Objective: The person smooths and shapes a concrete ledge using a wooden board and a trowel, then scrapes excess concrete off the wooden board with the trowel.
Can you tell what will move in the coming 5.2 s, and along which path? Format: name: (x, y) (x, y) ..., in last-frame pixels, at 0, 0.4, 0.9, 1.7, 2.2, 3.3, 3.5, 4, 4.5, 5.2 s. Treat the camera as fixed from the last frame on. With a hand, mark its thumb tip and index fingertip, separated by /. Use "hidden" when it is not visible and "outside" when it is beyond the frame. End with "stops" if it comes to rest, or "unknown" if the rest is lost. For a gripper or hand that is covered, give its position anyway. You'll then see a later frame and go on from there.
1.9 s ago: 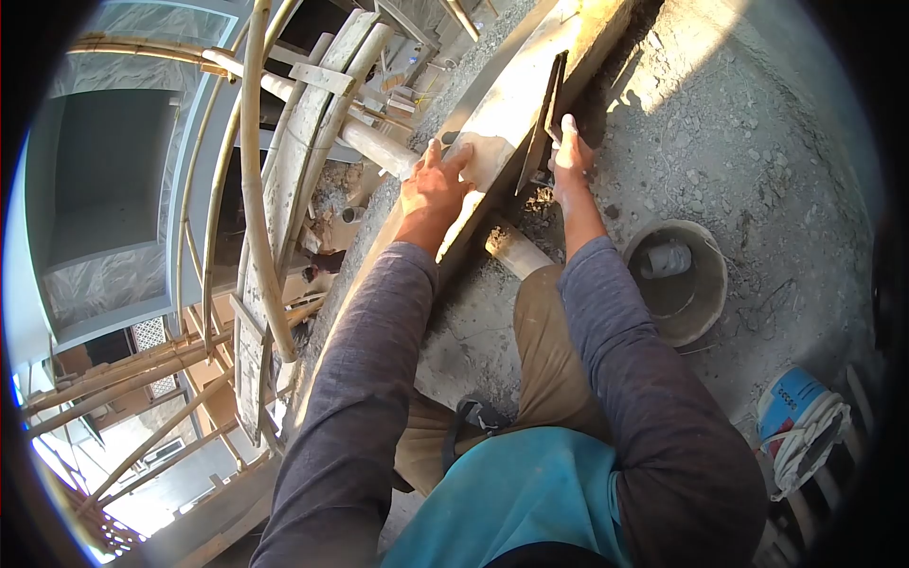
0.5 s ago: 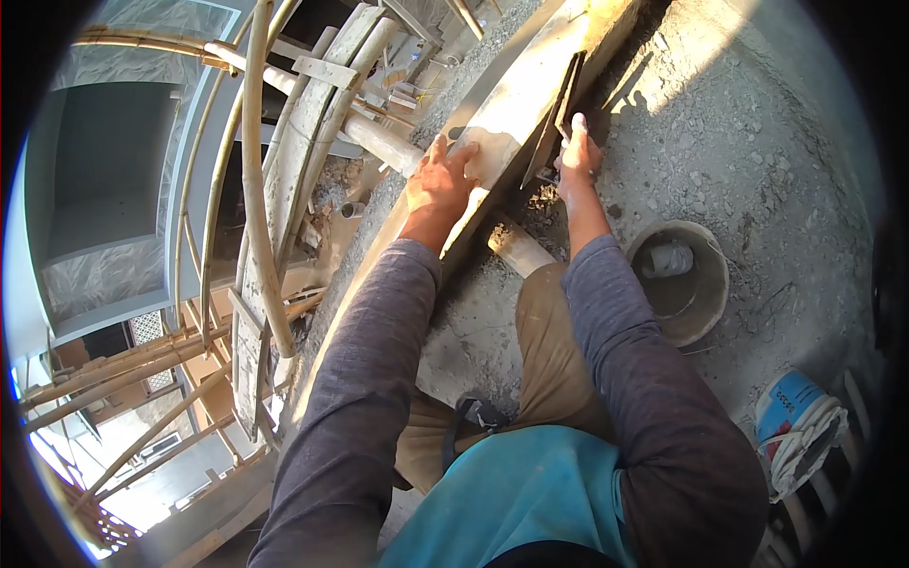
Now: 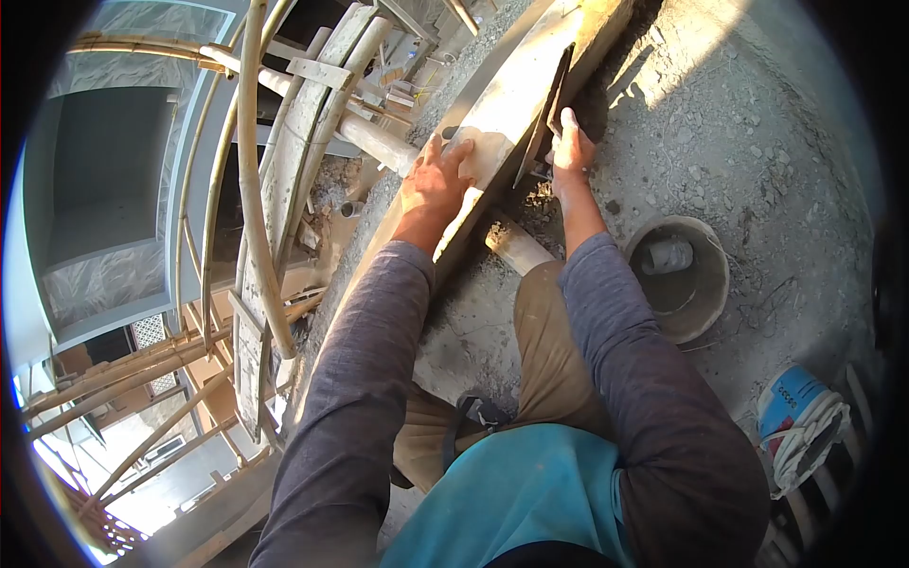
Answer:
long wooden board: (463, 166) (464, 165) (464, 167) (462, 169) (461, 172) (456, 180) (449, 184) (435, 191) stops
rectangular steel finishing trowel: (545, 116) (545, 117) (545, 117) (550, 117) (545, 119) (541, 124) (541, 121) (556, 117) (550, 151) (468, 232)
left hand: (469, 180)/(465, 145) (466, 178)/(462, 141) (469, 182)/(466, 145) (469, 181)/(465, 148) (470, 180)/(465, 146) (470, 180)/(464, 144) (470, 178)/(465, 144) (454, 206)/(448, 184) (413, 284)/(397, 250) (415, 282)/(398, 246)
right hand: (565, 107)/(551, 118) (564, 106)/(554, 122) (566, 109)/(552, 126) (568, 110)/(553, 127) (563, 113)/(549, 136) (559, 113)/(549, 136) (558, 112)/(546, 136) (583, 106)/(564, 123) (573, 137)/(564, 158) (496, 207)/(502, 228)

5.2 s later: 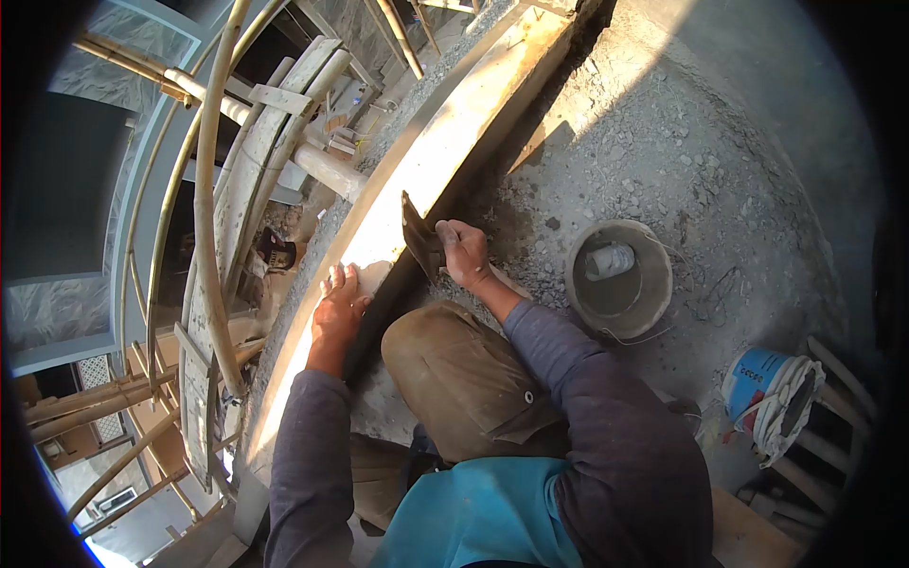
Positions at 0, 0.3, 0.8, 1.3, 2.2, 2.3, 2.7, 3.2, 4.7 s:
rectangular steel finishing trowel: (420, 241) (535, 113) (471, 147) (536, 63) (507, 111) (489, 128) (496, 155) (443, 213) (492, 126)
right hand: (447, 216)/(452, 237) (562, 108)/(545, 117) (500, 139)/(487, 150) (560, 56)/(546, 70) (530, 103)/(519, 114) (511, 122)/(500, 134) (519, 151)/(508, 170) (475, 195)/(469, 211) (517, 118)/(502, 132)

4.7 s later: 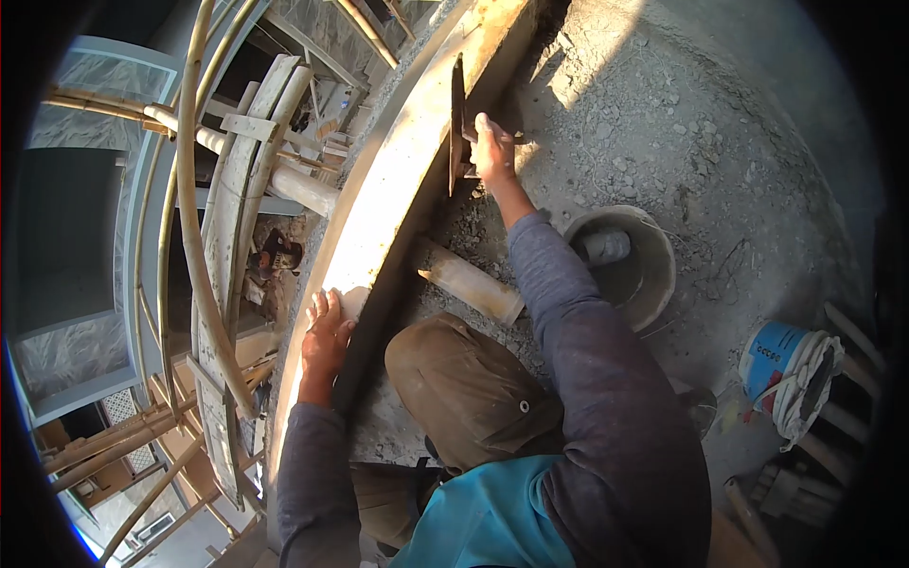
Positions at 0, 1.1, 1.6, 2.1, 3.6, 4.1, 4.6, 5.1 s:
long wooden board: (369, 223) (365, 228) (364, 223) hidden (370, 222) (369, 222) (377, 205) (379, 206)
rectangular steel finishing trowel: (456, 125) (504, 84) (409, 198) (492, 101) (492, 120) (468, 122) (522, 101) (506, 71)
right hand: (482, 112)/(468, 129) (534, 78)/(509, 90) (442, 193)/(430, 197) (520, 94)/(505, 101) (522, 119)/(500, 127) (493, 114)/(478, 122) (548, 96)/(532, 107) (528, 66)/(511, 78)

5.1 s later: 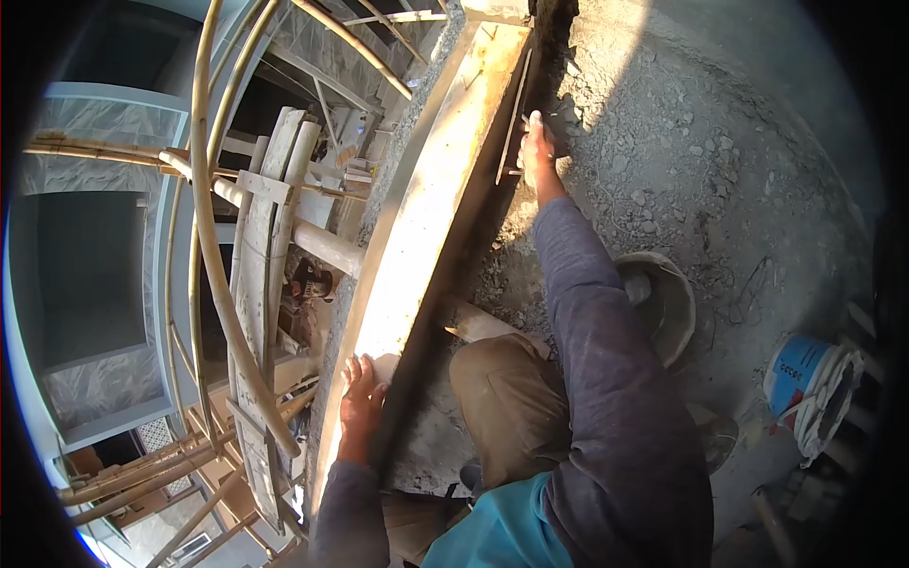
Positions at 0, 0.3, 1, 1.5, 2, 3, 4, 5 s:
long wooden board: (401, 270) (402, 266) (403, 263) (399, 277) (395, 292) (357, 409) (356, 423) (370, 357)
rectangular steel finishing trowel: (514, 116) (506, 165) (497, 143) (518, 101) (496, 150) (416, 380) (394, 368) (565, 454)
right hand: (536, 109)/(520, 123) (528, 160)/(516, 173) (522, 134)/(517, 144) (537, 91)/(528, 106) (515, 141)/(508, 155) (415, 389)/(425, 389) (388, 377)/(413, 365) (575, 477)/(612, 435)

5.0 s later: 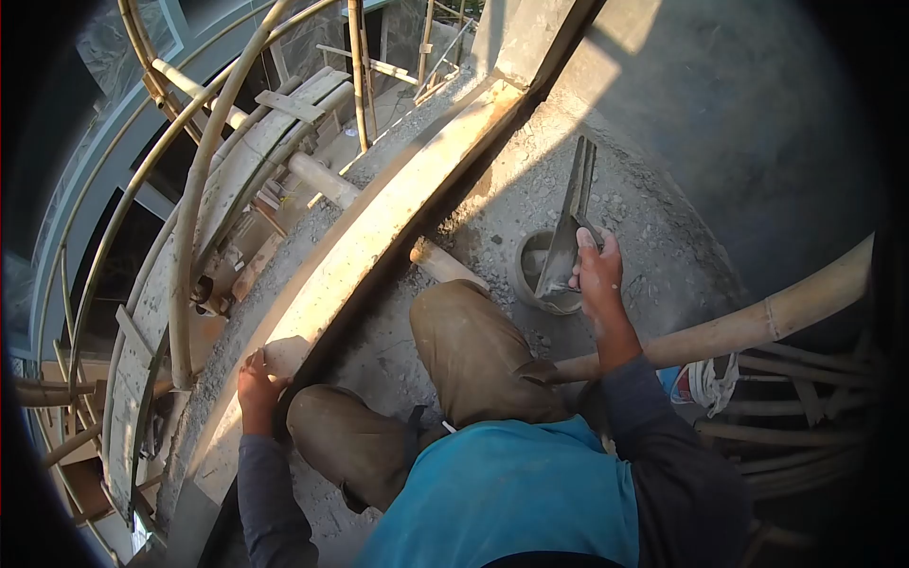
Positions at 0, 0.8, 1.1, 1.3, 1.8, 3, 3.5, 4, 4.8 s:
long wooden board: (355, 244) (347, 255) (357, 244) (364, 240) (372, 227) (368, 237) (366, 236) (365, 231) (138, 145)
rectangular steel finishing trowel: (570, 223) (558, 281) stops
right hand: (581, 228)/(586, 227) (470, 199)/(461, 179) (439, 177)/(405, 151) (442, 182)/(405, 157) (437, 182)/(403, 155) (417, 169)/(414, 159) (417, 169)/(416, 158) (416, 168)/(413, 155) (292, 36)/(300, 20)

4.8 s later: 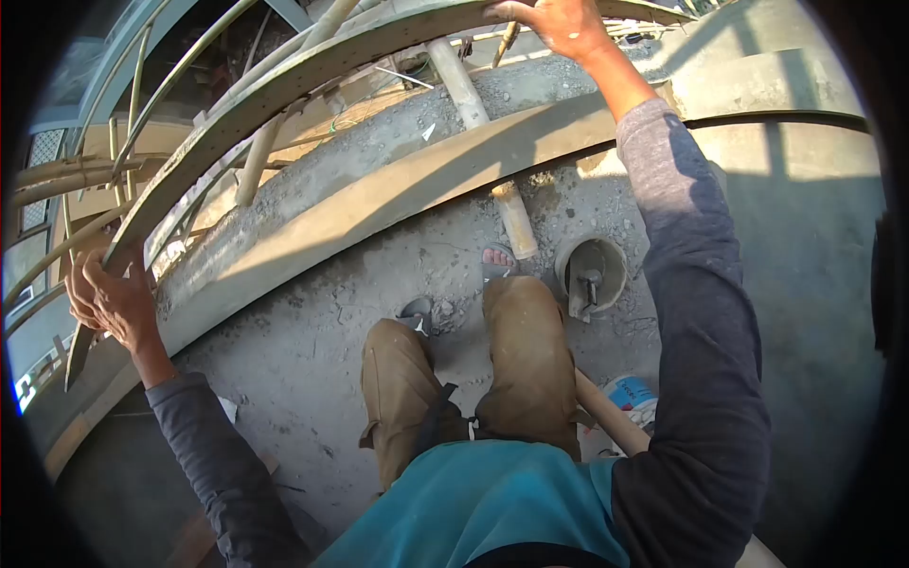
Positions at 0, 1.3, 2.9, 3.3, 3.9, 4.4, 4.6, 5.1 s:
long wooden board: (277, 88) outside (255, 436) (243, 430) (171, 518) outside outside outside
pointed trowel with wooden handle: hidden hidden (545, 404) (509, 423) (516, 431) (426, 410) (426, 417) (425, 429)
right hand: (487, 14)/outside (487, 436)/(497, 422) (514, 419)/(529, 423) (477, 440)/(492, 441) (497, 459)/(498, 455) (441, 435)/(448, 420) (448, 441)/(449, 432) (442, 458)/(447, 443)

